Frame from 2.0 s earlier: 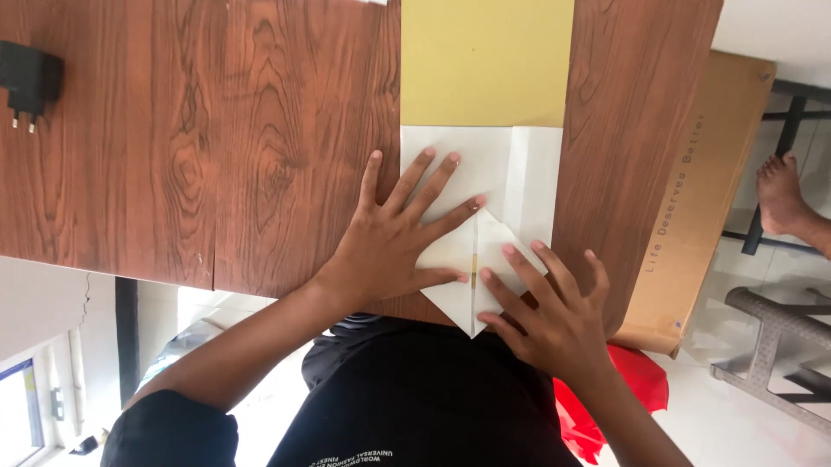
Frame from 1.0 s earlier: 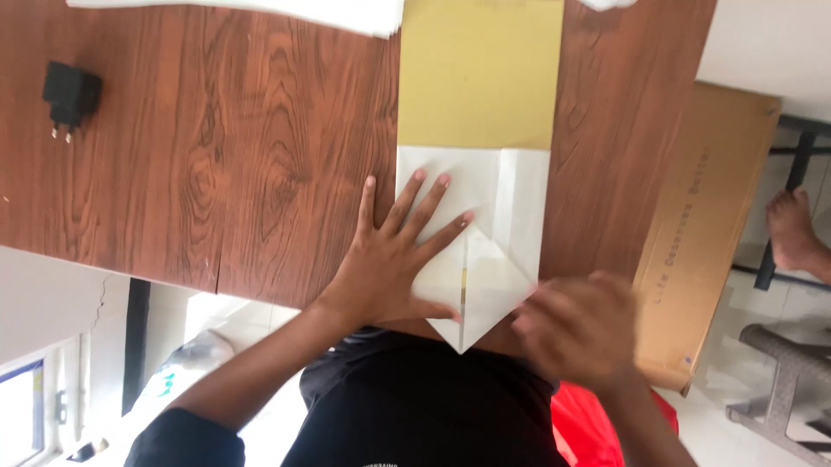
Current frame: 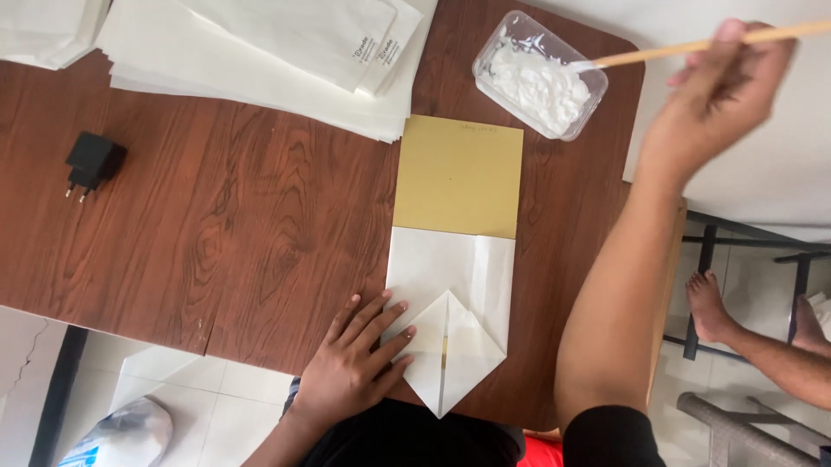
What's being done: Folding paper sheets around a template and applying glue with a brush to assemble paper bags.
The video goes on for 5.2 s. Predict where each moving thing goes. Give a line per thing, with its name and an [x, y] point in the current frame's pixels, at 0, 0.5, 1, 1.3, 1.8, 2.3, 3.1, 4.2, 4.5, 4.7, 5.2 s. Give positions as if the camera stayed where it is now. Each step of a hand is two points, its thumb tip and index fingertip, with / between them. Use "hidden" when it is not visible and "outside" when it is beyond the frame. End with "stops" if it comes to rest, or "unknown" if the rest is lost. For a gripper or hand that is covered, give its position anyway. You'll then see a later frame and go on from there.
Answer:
wooden glue brush: [708, 45] [724, 53] [729, 75] [670, 108] [587, 375] [576, 380] [551, 384] [541, 398] [577, 354] [572, 355] [565, 378]
left hand: [411, 356]/[411, 333] [412, 354]/[409, 329] [403, 358]/[401, 333] [397, 360]/[408, 325] [393, 361]/[396, 331] [399, 355]/[398, 331] [404, 351]/[401, 331] stops
right hand: [739, 29]/[727, 35] [735, 35]/[720, 45] [829, 84]/[776, 95] [751, 138]/[725, 115] [632, 399]/[616, 380] [580, 385]/[574, 370] [581, 408]/[573, 388] [577, 433]/[575, 409] [582, 347]/[576, 342] [594, 352]/[588, 348] [579, 384]/[573, 367]

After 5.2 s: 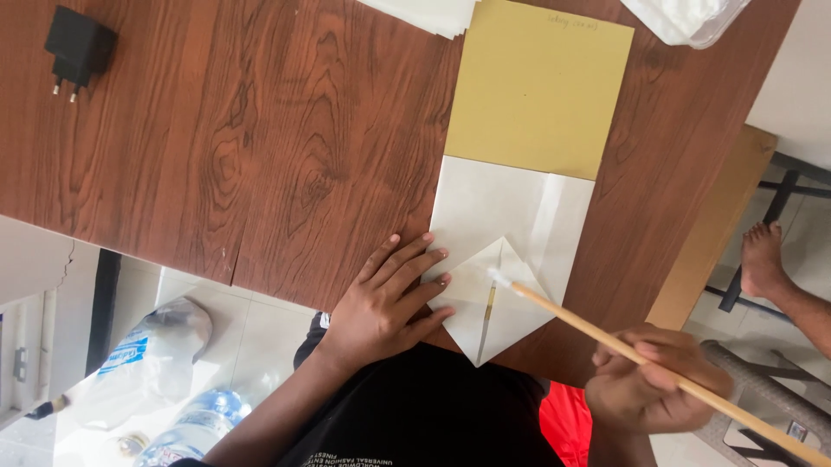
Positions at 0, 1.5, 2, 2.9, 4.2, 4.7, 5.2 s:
wooden glue brush: [649, 366] [698, 321] [698, 337] [718, 329] outside outside outside
left hand: [454, 305]/[444, 282] [459, 302]/[449, 280] [460, 302]/[450, 281] [461, 305]/[451, 282] [454, 311]/[446, 297] [463, 284]/[457, 260] [459, 286]/[467, 261]
right hand: [668, 377]/[656, 351] [737, 339]/[700, 313] [717, 344]/[683, 313] [704, 333]/[672, 305] outside/[804, 31] [720, 148]/[718, 155] [528, 285]/[525, 268]

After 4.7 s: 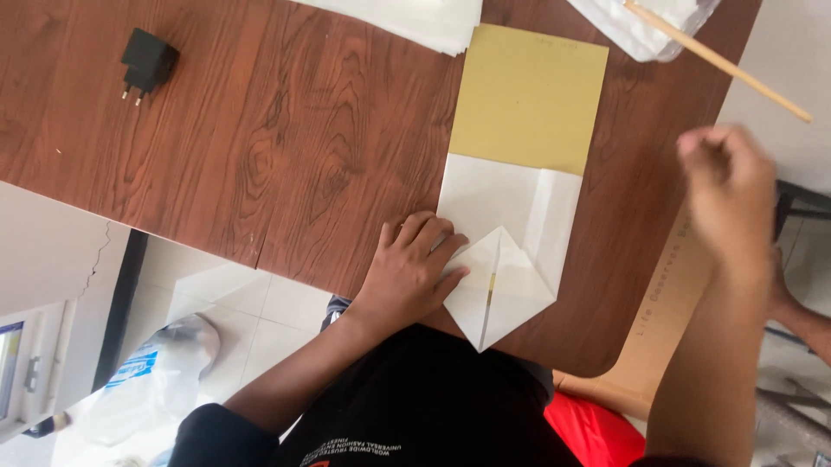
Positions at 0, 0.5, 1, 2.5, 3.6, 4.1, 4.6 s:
left hand: [466, 266]/[461, 243] [462, 269]/[469, 245] [468, 266]/[473, 245] [476, 290]/[475, 266] [473, 284]/[473, 266] [472, 286]/[477, 272] [474, 286]/[478, 272]
right hand: [685, 141]/[686, 149] [525, 267]/[522, 251] [521, 255]/[518, 245] [511, 282]/[504, 285] [508, 290]/[499, 291] [506, 293]/[501, 293] [533, 283]/[522, 269]

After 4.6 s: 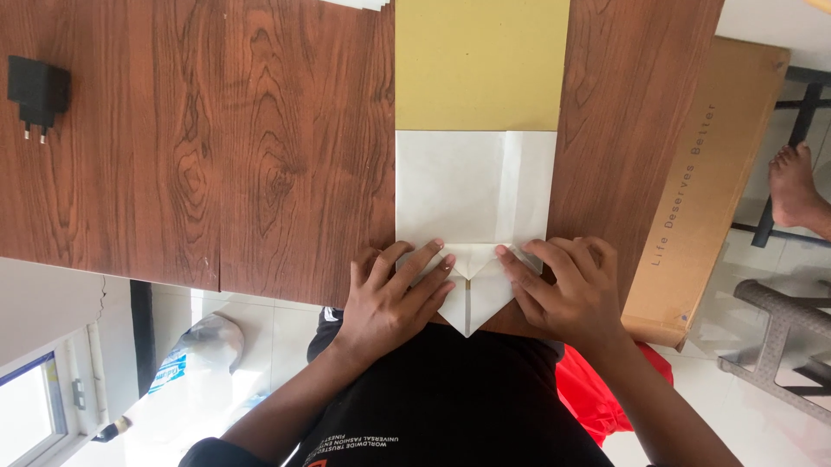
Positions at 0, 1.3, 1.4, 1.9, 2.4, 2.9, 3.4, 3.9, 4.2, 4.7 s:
wooden glue brush: [818, 4] [818, 4] [818, 4] [818, 4] [818, 4] [818, 4] outside outside outside [830, 93]
yellow cardboard template: [480, 54] [480, 54] [480, 54] [480, 54] [483, 51] [483, 56] [478, 53] [478, 75] stops
left hand: [449, 278]/[451, 263] [446, 281]/[440, 246] [446, 281]/[438, 246] [446, 284]/[431, 243] [464, 325]/[463, 277] [470, 312]/[486, 269] [487, 307]/[499, 252] [473, 271]/[494, 254] [473, 273]/[499, 252] [445, 307]/[453, 275]
right hand: [513, 264]/[498, 252] [513, 266]/[504, 247] [515, 263]/[505, 246] [505, 272]/[493, 260] [752, 64]/[706, 58] outside outside outside outside outside

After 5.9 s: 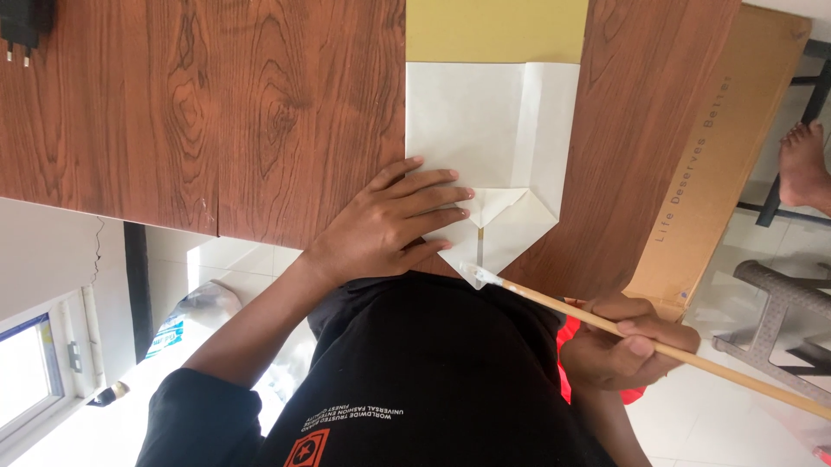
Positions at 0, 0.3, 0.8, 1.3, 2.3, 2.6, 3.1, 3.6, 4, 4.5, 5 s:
wooden glue brush: [643, 341] [642, 340] [644, 344] [646, 354] [641, 354] [640, 366] [648, 367] [667, 322] [672, 293] [673, 313] [670, 306]
left hand: [454, 239]/[466, 215] [452, 239]/[466, 214] [454, 239]/[466, 215] [454, 241]/[464, 215] [451, 240]/[481, 224] stops
right hand: [649, 333]/[637, 322] [628, 327]/[616, 320] [633, 331]/[620, 322] [658, 345]/[641, 339] [636, 342]/[630, 332] [647, 360]/[638, 347] [647, 353]/[635, 344] [671, 314]/[659, 310] [703, 284]/[681, 284] [709, 311]/[694, 304] [658, 293]/[656, 291]

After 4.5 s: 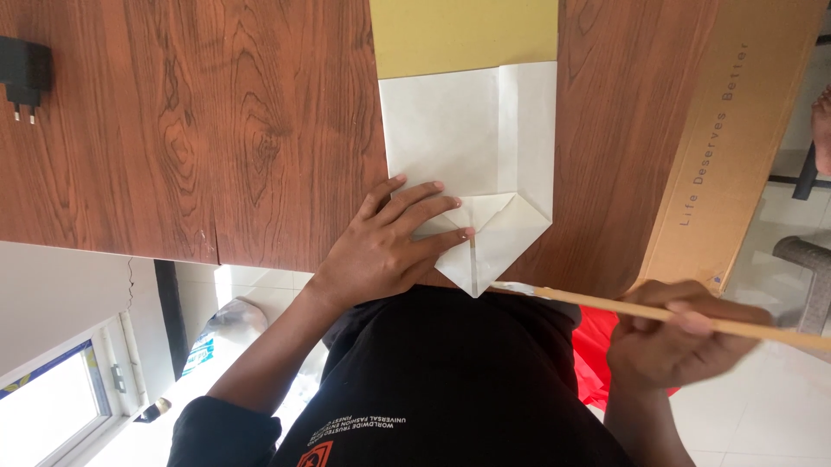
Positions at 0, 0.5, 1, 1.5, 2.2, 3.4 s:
wooden glue brush: [669, 315] [666, 308] [658, 309] [654, 296] [728, 282] outside
folded white paper bag: [470, 175] [470, 174] [469, 176] [467, 174] [467, 177] [458, 187]
right hand: [704, 313]/[691, 305] [649, 295]/[651, 292] [626, 292]/[620, 296] [622, 279]/[616, 291] [785, 280]/[760, 281] outside

